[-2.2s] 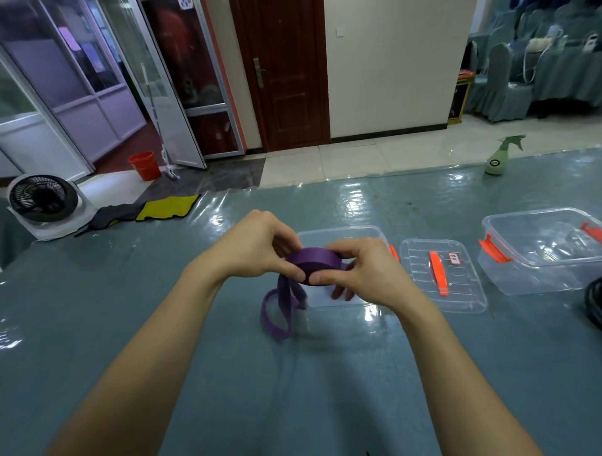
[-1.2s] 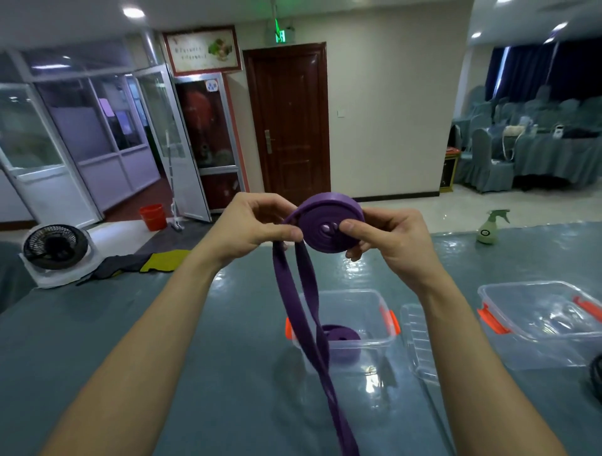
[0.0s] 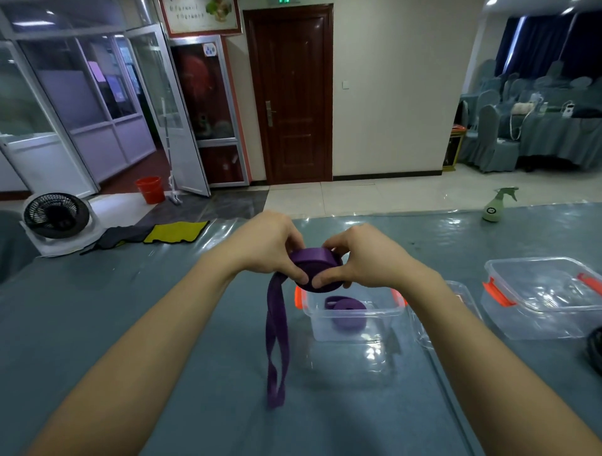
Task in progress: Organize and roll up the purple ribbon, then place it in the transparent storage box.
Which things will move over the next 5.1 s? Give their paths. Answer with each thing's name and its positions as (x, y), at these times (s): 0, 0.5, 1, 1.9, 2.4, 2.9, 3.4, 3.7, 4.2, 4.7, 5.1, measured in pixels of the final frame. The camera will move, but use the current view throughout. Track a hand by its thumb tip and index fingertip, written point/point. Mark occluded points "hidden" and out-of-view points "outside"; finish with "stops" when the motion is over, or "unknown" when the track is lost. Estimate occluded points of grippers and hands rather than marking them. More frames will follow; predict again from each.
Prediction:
purple ribbon: (314, 269) (314, 269) (342, 297) (380, 305) (351, 308) (318, 328) (325, 313) (323, 313) (376, 276) (375, 295) (382, 288)
left hand: (310, 280)/(302, 264) (284, 349)/(287, 310) (259, 394)/(258, 375) (244, 409)/(254, 398) (200, 379)/(188, 369) (297, 341)/(300, 309) (306, 320)/(310, 299) (311, 311)/(318, 297) (360, 290)/(360, 270) (370, 300)/(367, 286) (369, 297)/(371, 280)
right hand: (311, 279)/(323, 264) (311, 273)/(318, 267) (338, 298)/(344, 293) (381, 301)/(386, 305) (351, 310)/(357, 306) (312, 335)/(327, 329) (320, 324)/(324, 306) (333, 320)/(337, 309) (382, 280)/(380, 267) (377, 304)/(378, 292) (384, 293)/(385, 283)

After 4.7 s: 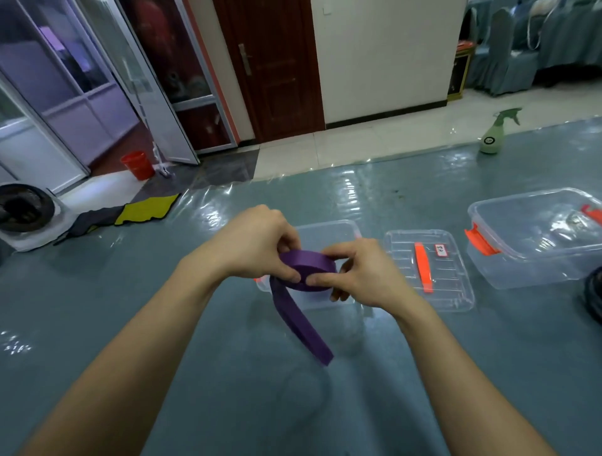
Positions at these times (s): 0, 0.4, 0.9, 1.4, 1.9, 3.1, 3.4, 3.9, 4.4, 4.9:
purple ribbon: (307, 270) (316, 260) (315, 270) (321, 257) (307, 288) (309, 262) (305, 257) (317, 228) (309, 258) (311, 269)
left hand: (300, 277)/(296, 260) (300, 272)/(305, 251) (304, 272)/(305, 257) (302, 277)/(308, 254) (299, 292)/(293, 272) (293, 252)/(282, 245) (297, 242)/(292, 234) (295, 225)/(299, 217) (299, 260)/(295, 255) (306, 277)/(302, 271)
right hand: (307, 281)/(312, 265) (316, 267)/(321, 254) (310, 287)/(316, 265) (328, 266)/(326, 257) (297, 298)/(308, 287) (306, 301)/(332, 235) (303, 282)/(317, 232) (309, 251)/(335, 214) (302, 275)/(326, 250) (306, 285)/(330, 262)

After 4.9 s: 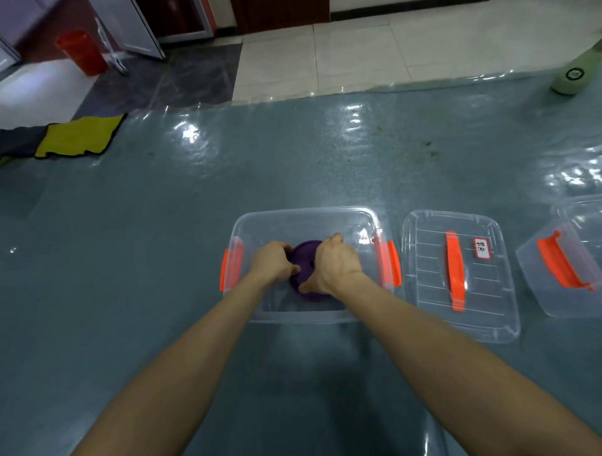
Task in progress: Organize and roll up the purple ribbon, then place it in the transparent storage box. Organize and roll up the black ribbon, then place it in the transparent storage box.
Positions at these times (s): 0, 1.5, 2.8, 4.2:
purple ribbon: (305, 260) (323, 267) (310, 266) (310, 266)
clear lid with orange handle: (458, 273) (473, 289) (306, 248) (307, 259)
clear storage box with orange latches: (309, 266) (309, 266) (309, 276) (309, 280)
left hand: (297, 270)/(292, 258) (331, 249)/(332, 251) (242, 266)/(230, 252) (250, 283)/(228, 262)
right hand: (297, 285)/(331, 250) (459, 287)/(479, 313) (379, 257)/(385, 251) (376, 265)/(387, 249)

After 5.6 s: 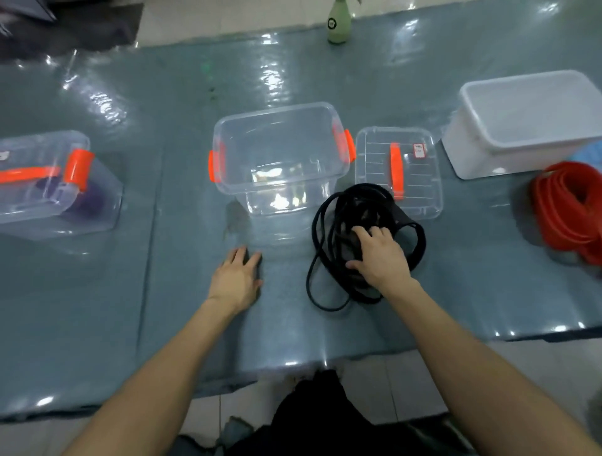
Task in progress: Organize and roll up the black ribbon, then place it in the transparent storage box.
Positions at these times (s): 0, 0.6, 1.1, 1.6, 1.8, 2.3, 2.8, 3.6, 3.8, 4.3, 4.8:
thin black ribbon: (337, 252) (343, 233) (332, 244) (342, 240) (349, 245) (370, 233) (376, 194) (348, 61) (284, 77) (192, 79) (52, 101)
wide black ribbon: (372, 230) (369, 202) (363, 243) (368, 244) (366, 249) (383, 246) (339, 248) stops
left hand: (262, 280)/(256, 251) (294, 208)/(292, 184) (317, 235)/(321, 213) (338, 271)/(346, 253) (328, 244)/(321, 215) (361, 234)/(343, 186) (358, 180)/(356, 176) (315, 87)/(313, 108) (239, 50)/outside (149, 108)/(147, 104) (16, 13)/(37, 26)
right hand: (347, 262)/(359, 230) (355, 164)/(373, 162) (374, 260)/(391, 229) (379, 248)/(414, 203) (399, 231)/(401, 232) (415, 189)/(418, 171) (491, 135)/(477, 111) outside (334, 109)/(348, 9) outside outside

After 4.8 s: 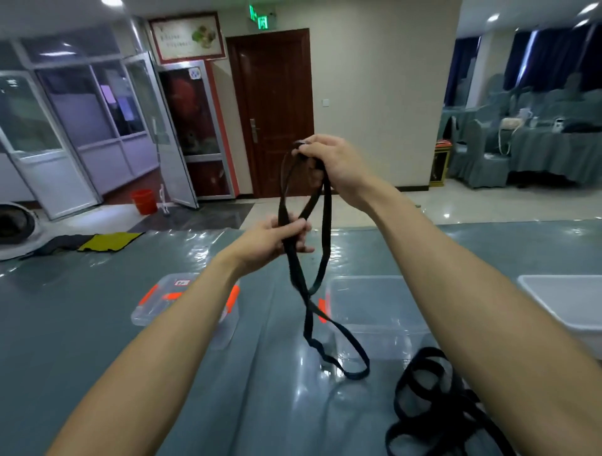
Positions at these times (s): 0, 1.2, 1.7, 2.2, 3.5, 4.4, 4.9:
thin black ribbon: (306, 259) (265, 271) (282, 306) (280, 403) (251, 380) (278, 248) (247, 163)
left hand: (304, 226)/(307, 230) (244, 277)/(246, 271) (249, 287)/(251, 289) (234, 426)/(246, 420) (215, 429)/(218, 422) (223, 222)/(223, 217) (253, 33)/(264, 39)
right hand: (302, 148)/(297, 157) (297, 284)/(311, 286) (326, 349)/(329, 339) (363, 392)/(360, 390) (244, 410)/(241, 409) (275, 95)/(278, 95) outside

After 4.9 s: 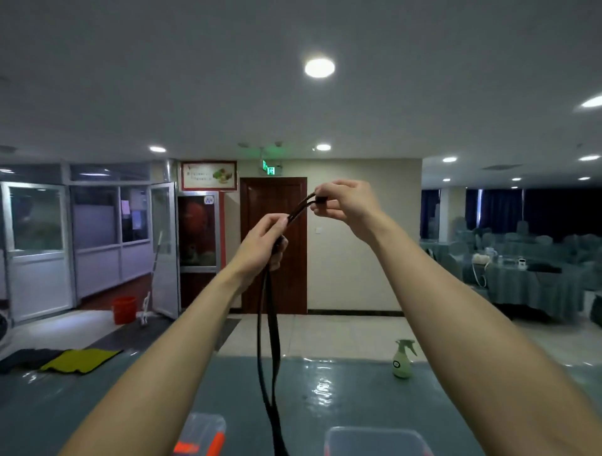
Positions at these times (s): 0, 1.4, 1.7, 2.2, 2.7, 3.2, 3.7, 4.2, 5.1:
thin black ribbon: (270, 310) outside outside outside outside outside outside (353, 440) outside
left hand: (288, 221)/(294, 223) outside outside/(279, 455) outside outside outside/(302, 446) outside (367, 430)/(361, 414) outside/(394, 444)
right hand: (317, 196)/(318, 197) outside outside outside outside outside/(310, 447) outside (367, 418)/(365, 416) outside

